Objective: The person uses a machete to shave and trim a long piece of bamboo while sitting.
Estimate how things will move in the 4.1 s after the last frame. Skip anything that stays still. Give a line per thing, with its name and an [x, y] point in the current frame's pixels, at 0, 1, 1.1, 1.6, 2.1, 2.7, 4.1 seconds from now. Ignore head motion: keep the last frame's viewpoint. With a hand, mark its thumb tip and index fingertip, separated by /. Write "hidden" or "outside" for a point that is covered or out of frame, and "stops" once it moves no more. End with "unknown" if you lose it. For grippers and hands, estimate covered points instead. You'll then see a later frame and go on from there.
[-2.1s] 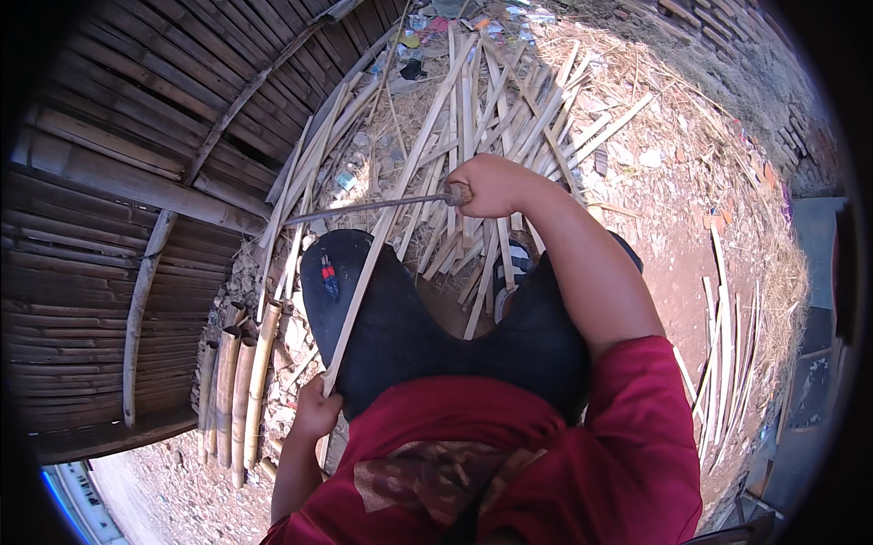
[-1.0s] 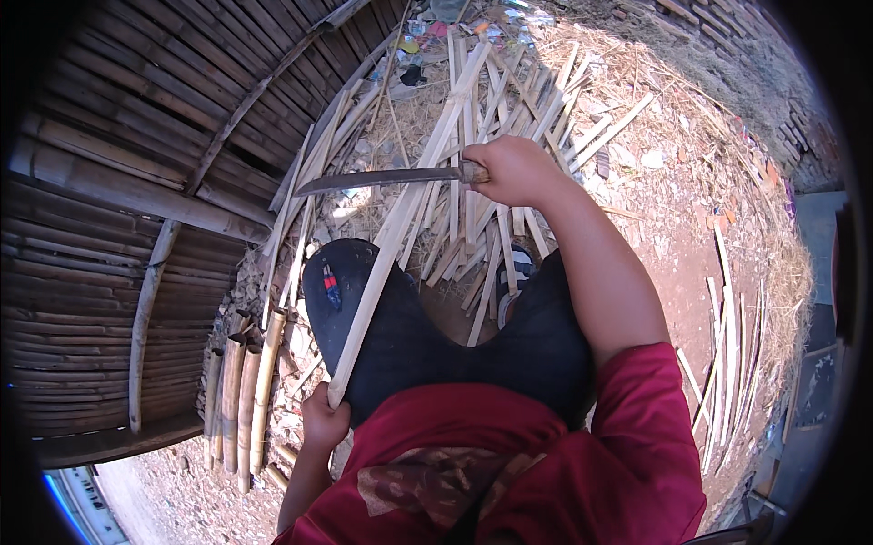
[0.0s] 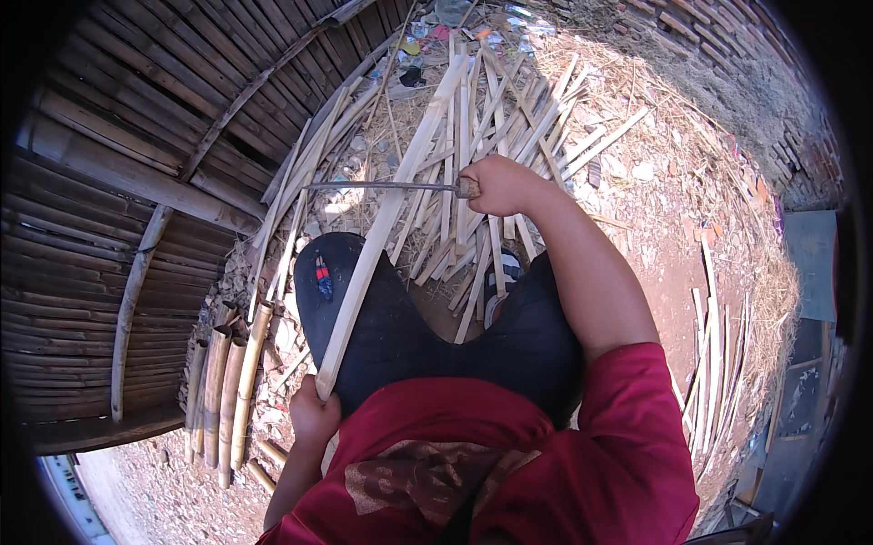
machete with wooden handle: [396, 185] [391, 168] [371, 246] [373, 236] [385, 135] [385, 196] [446, 54]
long split bamboo strip: [386, 218] [387, 219] [386, 217] [386, 227] [403, 213] [406, 226] [363, 227]
left hand: [328, 394]/[320, 389] [321, 391]/[311, 385] [321, 394]/[311, 387] [313, 399]/[305, 395] [321, 395]/[311, 390] [312, 394]/[305, 393] [311, 426]/[297, 416]
right hand: [478, 203]/[473, 193] [472, 195]/[466, 186] [459, 218]/[451, 207] [459, 210]/[453, 199] [472, 155]/[473, 141] [475, 178]/[477, 163] [425, 118]/[434, 119]

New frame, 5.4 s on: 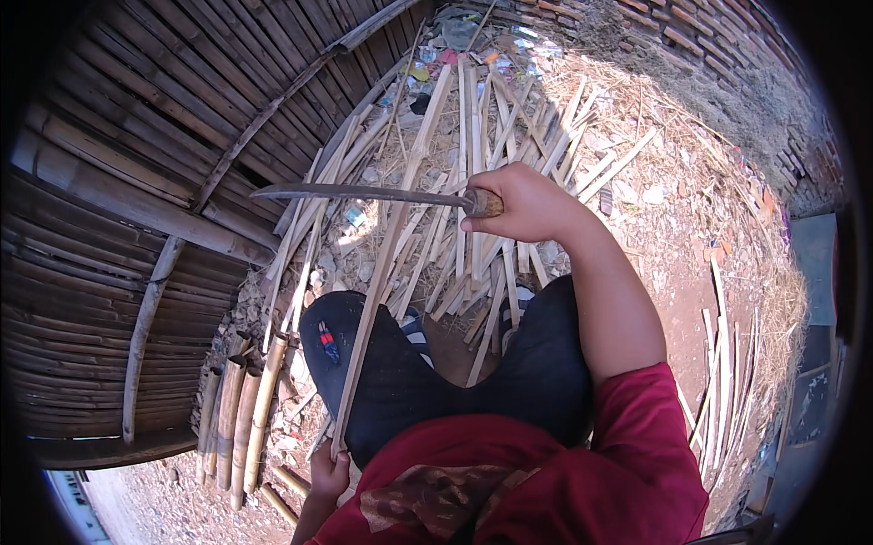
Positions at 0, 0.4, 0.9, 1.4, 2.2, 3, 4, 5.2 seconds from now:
machete with wooden handle: [389, 193] [427, 122] [422, 131] [406, 143] [403, 140] [359, 234] [356, 230] [390, 166]
long split bamboo strip: [386, 253] [385, 255] [381, 255] [375, 257] [374, 252] [368, 258] [356, 250] [359, 255]
left hand: [348, 451]/[343, 456] [332, 442]/[341, 459] [337, 440]/[343, 455] [329, 439]/[339, 461] [326, 435]/[337, 459] [324, 428]/[338, 456] [324, 427]/[335, 454] [317, 425]/[336, 456]
right hand: [466, 228]/[478, 205] [471, 190]/[479, 177] [469, 188]/[480, 174] [464, 195]/[470, 177] [458, 186]/[465, 175] [451, 207]/[451, 198] [440, 222]/[440, 212] [458, 197]/[460, 177]

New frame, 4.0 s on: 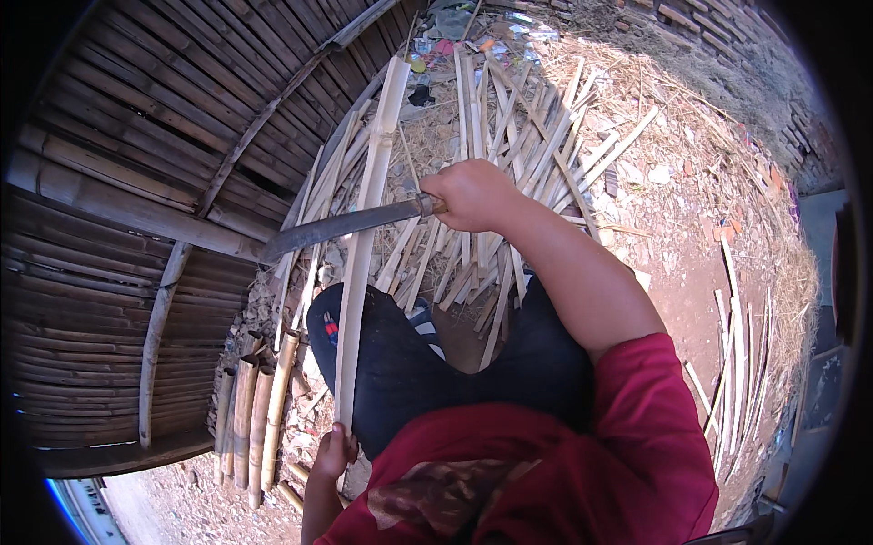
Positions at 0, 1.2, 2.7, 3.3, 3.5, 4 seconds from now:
machete with wooden handle: [357, 221] [389, 156] [397, 149] [389, 145] [419, 108] [403, 150]
long split bamboo strip: [362, 243] [365, 246] [360, 248] [359, 263] [343, 257] [314, 229]
left hand: [335, 420]/[346, 447] [327, 419]/[348, 449] [324, 416]/[346, 447] [306, 425]/[304, 424] [264, 373]/[262, 365] [206, 287]/[197, 264]
right hand: [441, 209]/[441, 199] [459, 183]/[460, 163] [482, 168]/[481, 159] [461, 176]/[468, 161] [476, 158]/[481, 142] [476, 176]/[479, 156]

